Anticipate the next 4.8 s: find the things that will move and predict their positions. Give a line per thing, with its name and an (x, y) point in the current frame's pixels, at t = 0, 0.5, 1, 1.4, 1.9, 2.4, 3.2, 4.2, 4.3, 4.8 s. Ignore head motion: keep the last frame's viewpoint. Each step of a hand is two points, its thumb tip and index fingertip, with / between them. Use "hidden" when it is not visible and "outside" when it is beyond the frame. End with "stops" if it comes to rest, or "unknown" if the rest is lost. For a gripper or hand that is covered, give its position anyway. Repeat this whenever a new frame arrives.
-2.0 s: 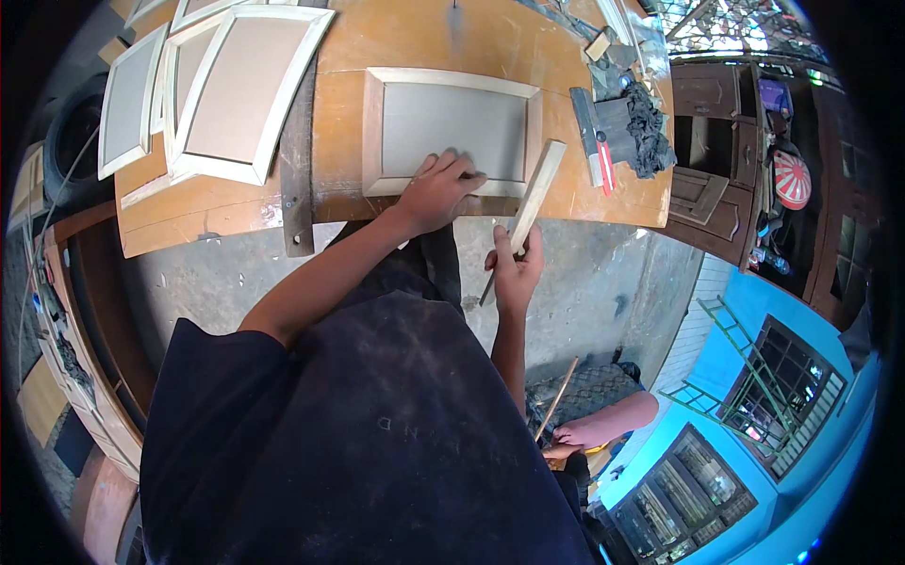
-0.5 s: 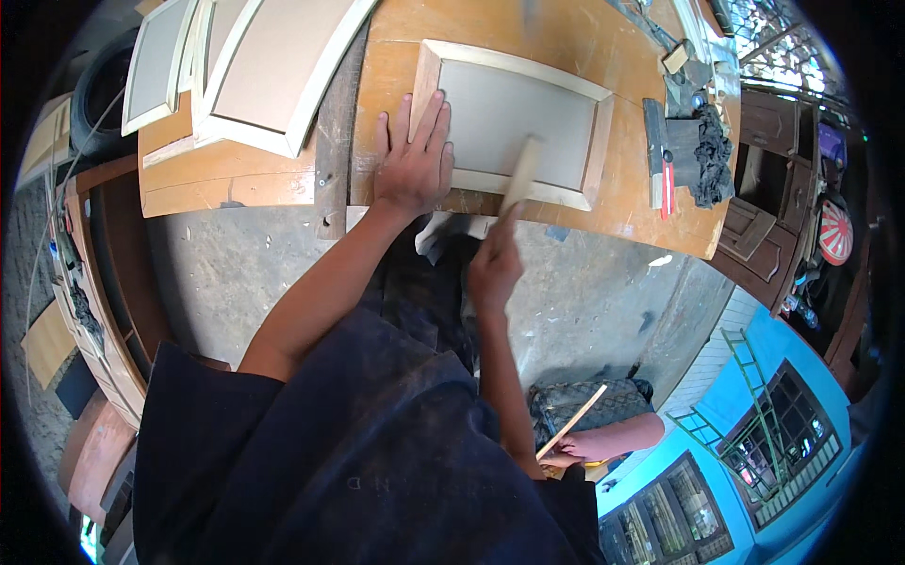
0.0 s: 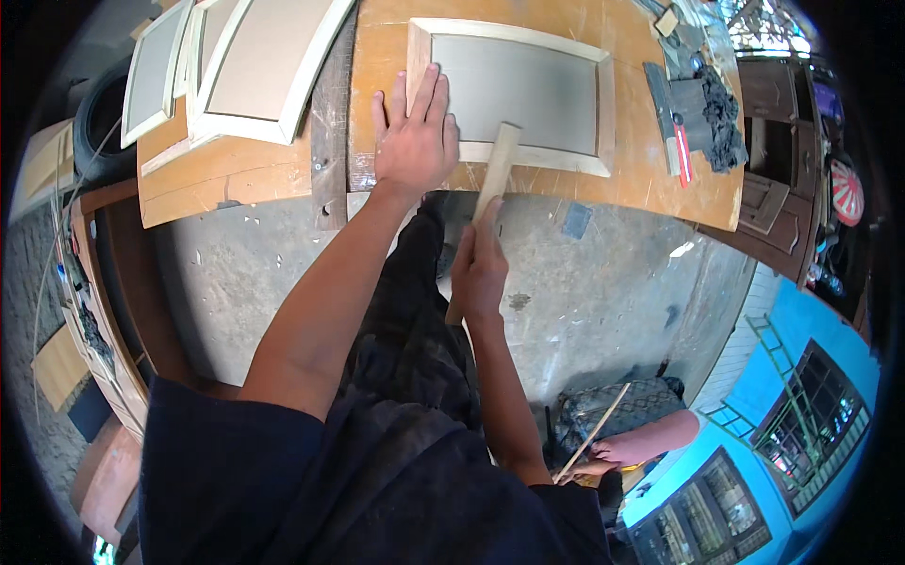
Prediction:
flat wooden sanding stick: (485, 220) (506, 209) (530, 193) (527, 195) (535, 188) (491, 211) (467, 207) (549, 195) (516, 204) (474, 213)
right hand: (474, 224)/(503, 193) (495, 217)/(520, 187) (514, 198)/(541, 174) (511, 199)/(535, 174) (518, 192)/(546, 170) (483, 211)/(509, 186) (468, 210)/(493, 181) (530, 197)/(556, 177) (509, 204)/(534, 184) (480, 219)/(492, 196)

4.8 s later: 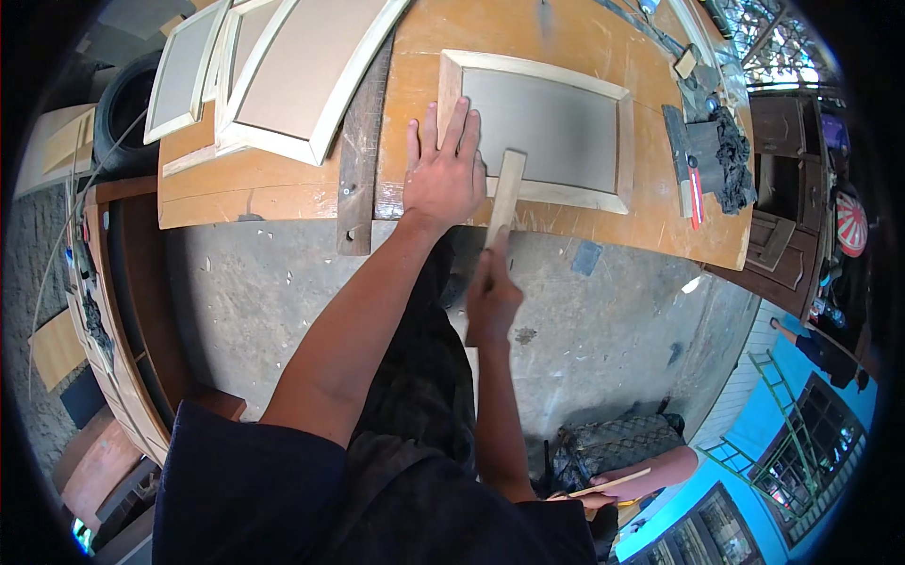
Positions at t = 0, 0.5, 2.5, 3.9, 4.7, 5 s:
flat wooden sanding stick: (495, 246) (582, 237) (537, 247) (465, 256) (462, 261) (496, 248)
right hand: (501, 252)/(514, 230) (560, 242)/(577, 223) (517, 249)/(530, 229) (467, 267)/(477, 245) (462, 272)/(472, 248) (492, 256)/(507, 234)

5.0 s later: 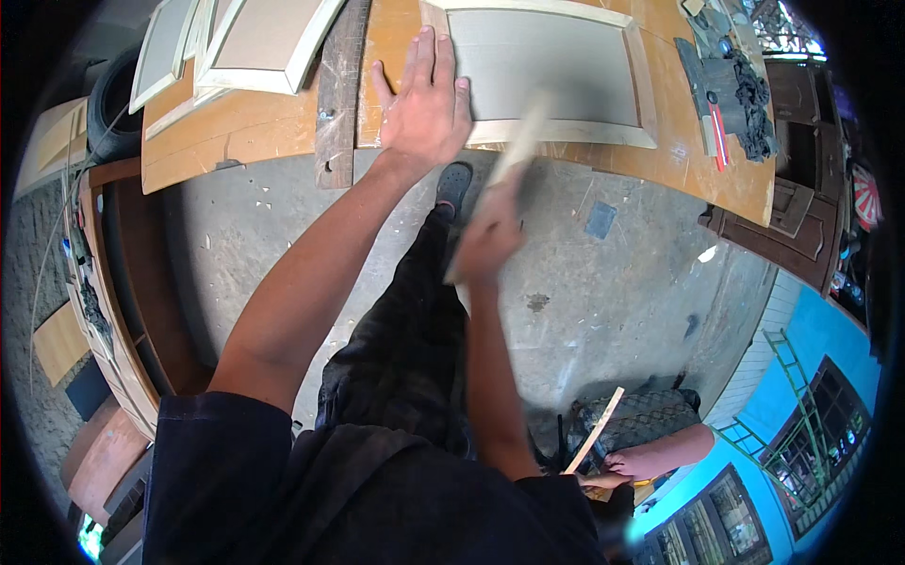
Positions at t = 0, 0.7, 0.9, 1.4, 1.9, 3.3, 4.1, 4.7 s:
flat wooden sanding stick: (499, 186) (551, 160) (462, 196) (529, 161) (545, 159) (505, 180) (527, 168) (459, 201)
right hand: (495, 194)/(511, 170) (542, 169)/(550, 149) (467, 210)/(474, 182) (520, 173)/(534, 148) (536, 166)/(547, 146) (500, 187)/(510, 164) (518, 175)/(536, 150) (466, 211)/(472, 188)

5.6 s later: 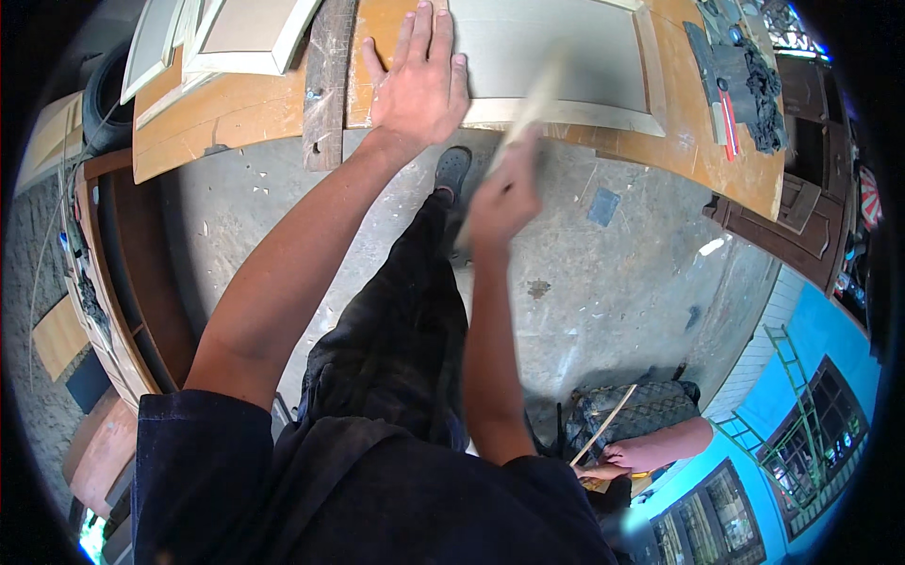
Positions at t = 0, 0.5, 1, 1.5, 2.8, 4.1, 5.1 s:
flat wooden sanding stick: (509, 153) (537, 151) (451, 177) (499, 145) (488, 151) (429, 182) (461, 138)
right hand: (502, 159)/(521, 134) (531, 154)/(551, 130) (461, 185)/(479, 157) (497, 160)/(517, 134) (483, 153)/(507, 131) (421, 188)/(445, 163) (450, 151)/(475, 127)

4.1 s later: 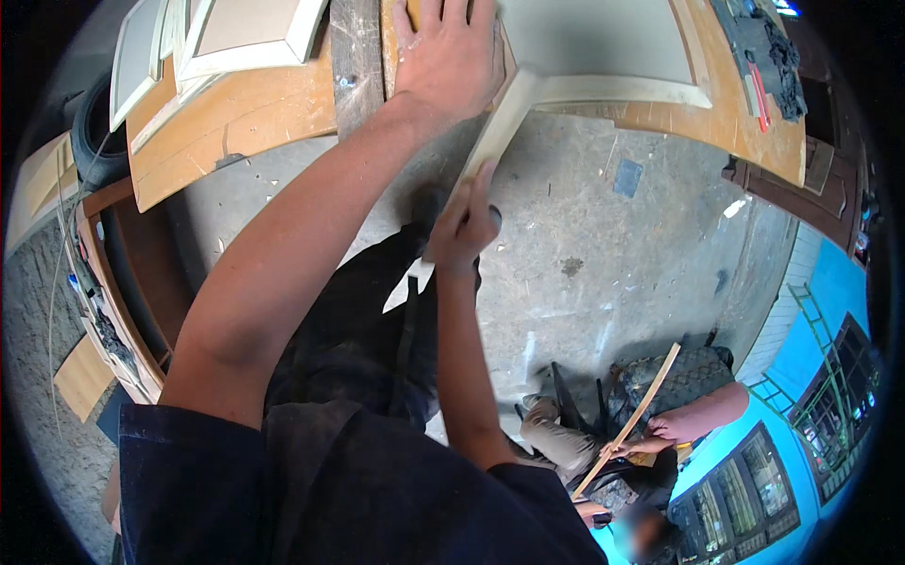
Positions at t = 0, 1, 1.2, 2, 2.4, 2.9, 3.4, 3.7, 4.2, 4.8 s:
wood-framed grey panel: (591, 25) (595, 26) (594, 23) (594, 27) (584, 18) (573, 20) (574, 29) stops
flat wooden sanding stick: (478, 167) (505, 118) (484, 149) (495, 139) (643, 248) (683, 227) (712, 128) (713, 90) (709, 96) (694, 89)
left hand: (497, 24)/outside (495, 26)/outside (501, 22)/outside (501, 20)/outside (510, 38)/outside (552, 102)/(555, 70) (473, 115)/(465, 40) (436, 114)/(424, 67) (467, 101)/(445, 76) (504, 107)/(448, 59)
right hand: (470, 174)/(493, 146) (496, 133)/(519, 106) (480, 155)/(504, 129) (487, 159)/(511, 131) (651, 247)/(673, 234) (693, 226)/(704, 212) (711, 127)/(719, 115) (696, 77)/(715, 75) (693, 83)/(699, 89) (675, 80)/(689, 85)

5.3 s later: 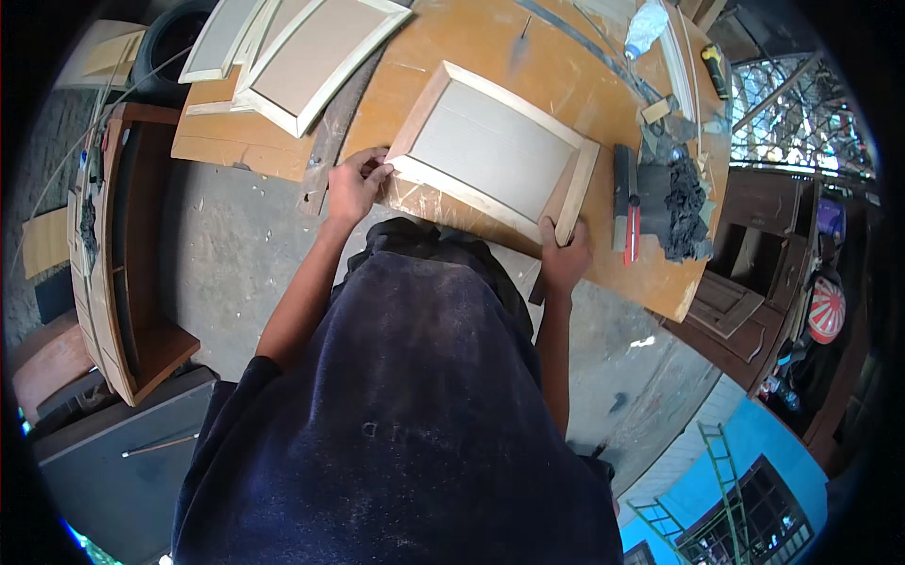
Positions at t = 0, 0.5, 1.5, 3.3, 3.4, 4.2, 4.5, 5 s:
wood-framed grey panel: (491, 150) (501, 146) (484, 128) (491, 159) (498, 170) (492, 170) stops
flat wooden sanding stick: (564, 229) (580, 222) (578, 211) (473, 313) (480, 308) (470, 254) stops
left hand: (386, 167)/(383, 152) (406, 138)/(399, 126) (435, 67)/(445, 51) (470, 174)/(488, 147) (473, 178)/(490, 149) (479, 182)/(492, 148) stops
right hand: (546, 218)/(566, 221) (560, 215)/(576, 216) (560, 201)/(574, 202) (452, 312)/(455, 315) (462, 300)/(462, 306) (472, 252)/(456, 257) stops

